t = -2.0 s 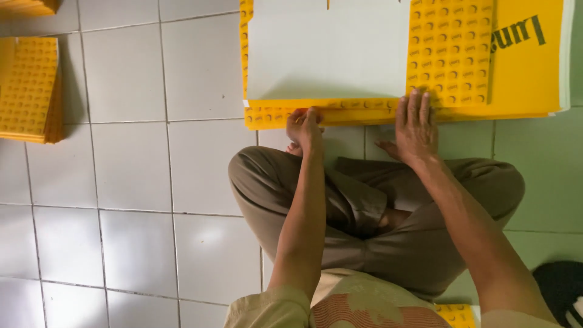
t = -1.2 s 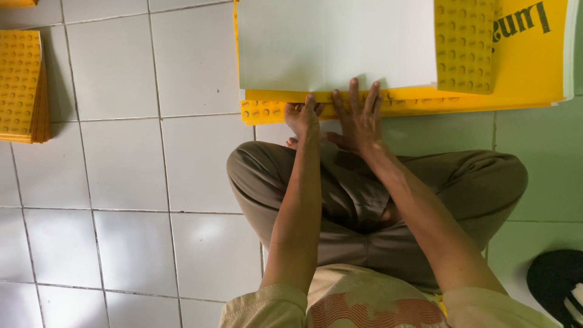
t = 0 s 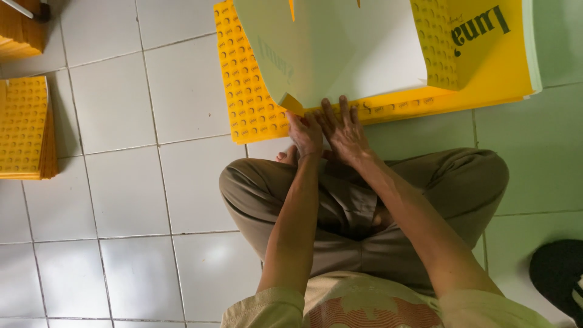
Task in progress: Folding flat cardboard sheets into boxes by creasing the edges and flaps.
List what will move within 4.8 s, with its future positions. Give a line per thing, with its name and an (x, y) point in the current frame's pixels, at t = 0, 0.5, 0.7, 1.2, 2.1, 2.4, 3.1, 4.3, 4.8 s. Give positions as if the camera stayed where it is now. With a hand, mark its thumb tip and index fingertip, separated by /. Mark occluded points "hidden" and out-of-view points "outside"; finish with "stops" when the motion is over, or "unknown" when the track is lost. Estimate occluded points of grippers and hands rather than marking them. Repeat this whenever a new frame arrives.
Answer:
yellow printed cardboard box sheet: (351, 46) (368, 41) (366, 41) (368, 36) (366, 37) (370, 50) (370, 54) (378, 42) (360, 44)
left hand: (307, 113)/(294, 108) (311, 117)/(322, 91) (315, 116)/(324, 94) (325, 82)/(317, 57) (316, 31)/(304, 7) (312, 95)/(310, 68) (313, 115)/(316, 77) (324, 112)/(321, 75) (311, 117)/(327, 85)
right hand: (325, 151)/(317, 112) (337, 132)/(331, 118) (342, 117)/(350, 89) (345, 120)/(355, 86) (342, 116)/(355, 76) (346, 123)/(356, 82) (332, 137)/(341, 92) (364, 134)/(390, 92) (400, 107)/(428, 52)

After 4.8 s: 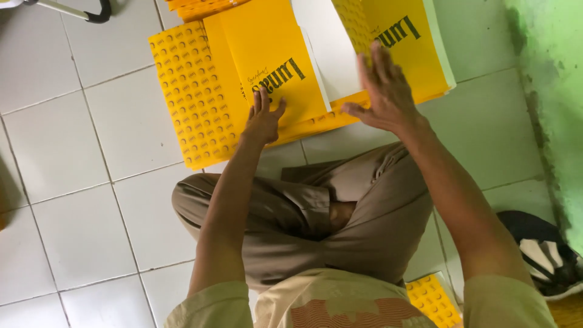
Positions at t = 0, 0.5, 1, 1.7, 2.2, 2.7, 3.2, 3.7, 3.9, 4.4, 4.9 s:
yellow printed cardboard box sheet: (302, 56) (308, 51) (305, 42) (292, 35) (297, 48) (305, 46) (306, 40) (304, 44) (311, 55) (321, 86) (327, 109)
left hand: (271, 129)/(281, 97) (324, 96)/(282, 85) (330, 103)/(281, 86) (329, 106)/(279, 88) (328, 111)/(281, 91) (300, 119)/(274, 98) (296, 119)/(274, 100) (296, 127)/(273, 105) (293, 137)/(278, 108) (273, 144)/(265, 127) (247, 152)/(240, 132)
right hand: (346, 110)/(361, 58) (339, 138)/(335, 94) (339, 101)/(360, 71) (321, 21)/outside (347, 104)/(378, 76) (352, 96)/(379, 72) (347, 98)/(374, 71) (353, 100)/(383, 77) (366, 102)/(391, 81) (397, 115)/(395, 100) (407, 136)/(409, 117)

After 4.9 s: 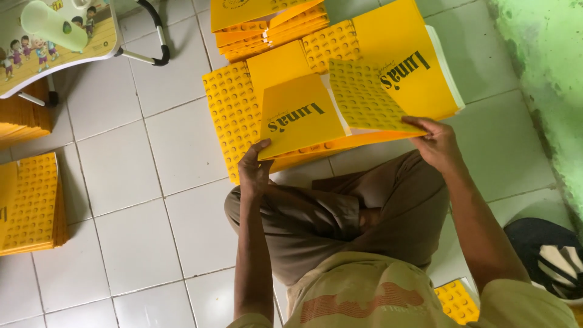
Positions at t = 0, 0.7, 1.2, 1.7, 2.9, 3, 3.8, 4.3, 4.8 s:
yellow printed cardboard box sheet: (335, 111) (301, 56) outside outside outside stops
left hand: (272, 158)/(266, 140) (251, 106)/(242, 108) (186, 6)/(180, 3) (207, 24)/(199, 20) (239, 145)/(213, 141) (238, 149)/(215, 148) (238, 151)/(213, 150) (237, 154)/(213, 151) (236, 153)/(214, 146)
right hand: (407, 137)/(407, 122) (352, 93)/(356, 94) outside outside (341, 128)/(343, 98) (360, 115)/(372, 90) (429, 100)/(444, 100) (429, 96)/(449, 91) (440, 100)/(457, 95)

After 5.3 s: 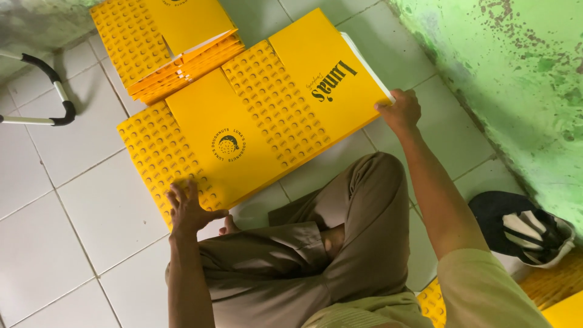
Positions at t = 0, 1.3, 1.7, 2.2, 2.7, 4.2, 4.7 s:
yellow printed cardboard box sheet: (258, 118) (262, 112) (266, 113) (343, 82) (229, 95) (281, 117) (277, 120)
left hand: (228, 211)/(189, 179) (234, 192)/(231, 187) (243, 207)/(234, 192) (212, 193)/(201, 184) (117, 203)/(148, 185) (209, 216)/(208, 208) (206, 212)/(208, 207)
right hand: (380, 104)/(389, 97) (370, 84)/(371, 92) (371, 92)/(368, 98) (462, 13)/(451, 3) (149, 134)/(160, 150) (262, 180)/(255, 174) (254, 175)/(259, 176)

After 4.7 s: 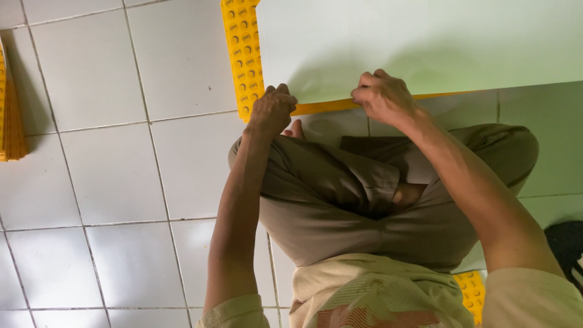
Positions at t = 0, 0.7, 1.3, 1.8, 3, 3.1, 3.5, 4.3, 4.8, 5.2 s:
yellow printed cardboard box sheet: (424, 41) (422, 47) (419, 47) (416, 49) (402, 51) (405, 51) (410, 50) (412, 51) (413, 42) (431, 37)
left hand: (287, 113)/(291, 108) (294, 113)/(296, 107) (303, 96)/(303, 99) (297, 97)/(295, 94) (283, 106)/(274, 95) (285, 107)/(277, 95) (282, 106)/(276, 95) (298, 101)/(279, 89) (298, 99)/(288, 98) (364, 82)/(310, 85)
right hand: (359, 98)/(363, 102) (351, 102)/(351, 102) (344, 93)/(353, 98) (342, 91)/(351, 98) (311, 128)/(303, 105) (306, 125)/(298, 104) (335, 115)/(324, 98) (313, 118)/(307, 92) (398, 118)/(410, 66) (375, 121)/(394, 66)

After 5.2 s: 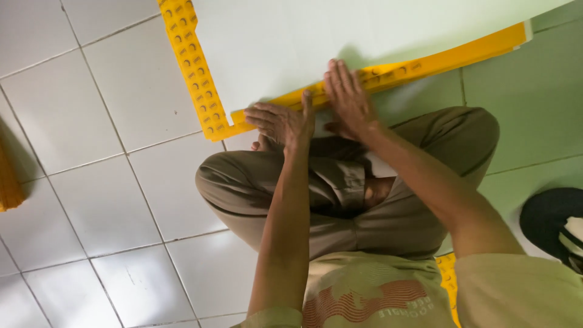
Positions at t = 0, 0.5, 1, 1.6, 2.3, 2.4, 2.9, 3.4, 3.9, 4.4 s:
yellow printed cardboard box sheet: (355, 36) (340, 31) (340, 38) (346, 30) (337, 18) (338, 17) (346, 10) (337, 6) (347, 1) (325, 7)
left hand: (303, 94)/(254, 107) (302, 92)/(251, 107) (303, 95)/(251, 108) (290, 97)/(244, 111) (327, 85)/(269, 103) (326, 84)/(269, 103) (327, 87)/(270, 101) (356, 68)/(301, 80) (357, 68)/(300, 81) (341, 68)/(283, 81)
right hand: (327, 126)/(327, 73) (378, 113)/(361, 66) (365, 122)/(371, 62) (394, 112)/(384, 66) (353, 105)/(344, 66) (343, 119)/(331, 77) (456, 62)/(469, 14) (384, 49)/(417, 7) (461, 17)/outside (465, 18)/outside

